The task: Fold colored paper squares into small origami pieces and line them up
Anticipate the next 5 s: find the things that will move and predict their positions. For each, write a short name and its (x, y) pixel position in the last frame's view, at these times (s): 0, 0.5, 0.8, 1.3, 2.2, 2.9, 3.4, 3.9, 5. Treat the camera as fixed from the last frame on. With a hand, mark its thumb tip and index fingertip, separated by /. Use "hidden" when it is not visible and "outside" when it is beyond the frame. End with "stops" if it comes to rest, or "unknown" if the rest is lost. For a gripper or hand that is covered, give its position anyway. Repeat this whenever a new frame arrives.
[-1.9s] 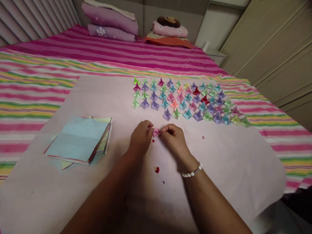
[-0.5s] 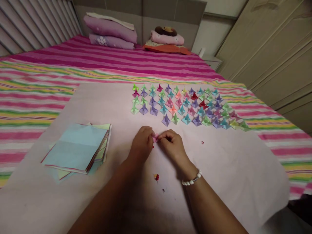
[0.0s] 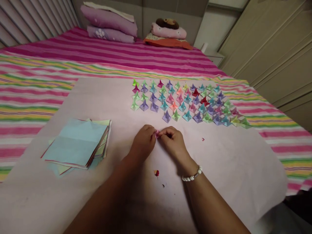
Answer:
small pink origami piece: (157, 133) (157, 133) (157, 127) (157, 120) (154, 118) stops
light blue paper square: (76, 142) (76, 142) (76, 142) (76, 142) (76, 142) (79, 144) (80, 144) (80, 143) (156, 110)
left hand: (153, 133)/(157, 134) (153, 132)/(158, 134) (150, 129)/(152, 121) (156, 138)/(156, 134) unknown
right hand: (162, 135)/(159, 136) (164, 137)/(159, 136) (164, 133)/(160, 134) (162, 126)/(158, 126) (90, 151)/(88, 143) (86, 164)/(81, 152) (91, 147)/(88, 139) (93, 167)/(81, 146) (171, 110)/(169, 113)

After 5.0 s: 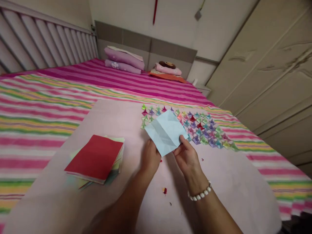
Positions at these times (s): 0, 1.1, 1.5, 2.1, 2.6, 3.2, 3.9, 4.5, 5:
light blue paper square: (166, 132) (163, 143) (165, 143) (161, 140) (160, 139) (162, 141) (172, 144) (174, 150) (175, 153)
left hand: (160, 143)/(161, 140) (167, 142)/(164, 139) (170, 146)/(166, 145) (164, 140)/(164, 140) (163, 140)/(163, 138) (168, 146)/(167, 146) (172, 149)/(165, 140) (172, 150)/(168, 144) (173, 150)/(167, 152)
right hand: (180, 134)/(178, 135) (176, 144)/(177, 136) (176, 145)/(176, 144) (176, 147)/(174, 139) (171, 151)/(168, 145) (173, 147)/(174, 143) (175, 146)/(173, 143) (181, 142)/(178, 147) (177, 145)/(178, 146)

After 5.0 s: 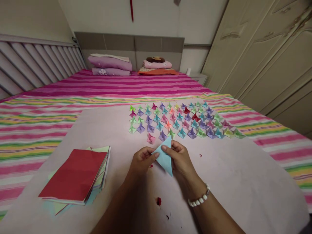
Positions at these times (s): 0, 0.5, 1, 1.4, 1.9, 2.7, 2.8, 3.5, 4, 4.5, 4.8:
light blue paper square: (164, 155) (162, 150) (162, 150) (160, 150) (161, 150) (158, 149) (158, 150) (160, 148) (161, 151) (159, 148) (159, 148)
left hand: (160, 153)/(157, 155) (158, 150)/(155, 154) (156, 149)/(153, 155) (154, 148)/(151, 155) (156, 149)/(153, 153) (155, 147)/(156, 156) (156, 148)/(159, 157) (154, 147)/(154, 155) (157, 150)/(155, 147) (156, 149)/(157, 145) (156, 148)/(157, 144)
right hand: (162, 147)/(166, 147) (160, 149)/(162, 148) (160, 148)/(164, 152) (160, 147)/(163, 151) (160, 146)/(163, 149) (166, 143)/(160, 142) stops

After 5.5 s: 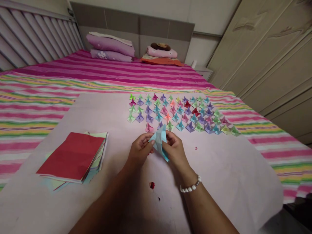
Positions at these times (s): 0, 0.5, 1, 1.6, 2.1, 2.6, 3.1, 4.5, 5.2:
light blue paper square: (159, 140) (158, 141) (154, 149) (155, 130) (154, 135) (155, 135) (156, 136) (155, 140) (156, 143)
left hand: (158, 141)/(155, 136) (160, 146)/(152, 130) (151, 146)/(152, 134) (148, 135)/(152, 135) (155, 140)/(152, 141) (153, 141)/(150, 134) (150, 142)/(155, 140) (157, 143)/(155, 136) (157, 142)/(156, 142)
right hand: (158, 141)/(158, 134) (157, 142)/(154, 138) (157, 143)/(152, 141) (165, 134)/(162, 136) (156, 140)/(158, 142) (156, 140)/(159, 144) (158, 140)/(159, 141) (156, 140)/(158, 141) (156, 141)/(159, 139)

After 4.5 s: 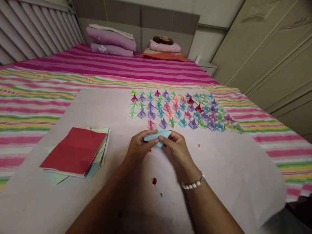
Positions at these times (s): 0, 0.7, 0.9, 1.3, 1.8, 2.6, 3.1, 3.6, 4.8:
light blue paper square: (158, 136) (158, 139) (158, 140) (154, 142) (159, 133) (160, 136) (161, 137) (162, 139) (159, 141)
left hand: (159, 139)/(157, 132) (159, 139)/(158, 138) (158, 137)/(157, 137) (152, 130)/(155, 136) (156, 135)/(157, 134) (154, 134)/(152, 134) (156, 135)/(153, 136) (158, 136)/(155, 137) (155, 140)/(156, 134)
right hand: (159, 136)/(160, 137) (159, 137)/(162, 135) (160, 136)/(162, 137) (158, 138)/(159, 140) (163, 132)/(163, 135) (164, 132)/(162, 136) (164, 131)/(163, 136) (165, 131)/(164, 136) (161, 138)/(158, 135)

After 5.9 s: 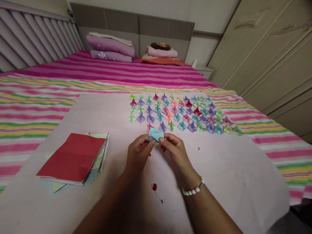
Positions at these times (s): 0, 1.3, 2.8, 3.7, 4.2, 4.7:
light blue paper square: (156, 135) (149, 143) (156, 140) (156, 140) (158, 136) (158, 139)
left hand: (155, 141)/(156, 140) (148, 134)/(148, 147) (154, 141)/(154, 139) (153, 137)/(150, 129) (155, 139)/(154, 135) (153, 136)/(155, 138)
right hand: (160, 138)/(159, 139) (149, 150)/(154, 154) (160, 141)/(160, 138) (159, 142)/(161, 129) (166, 137)/(163, 128) (161, 140)/(162, 138)

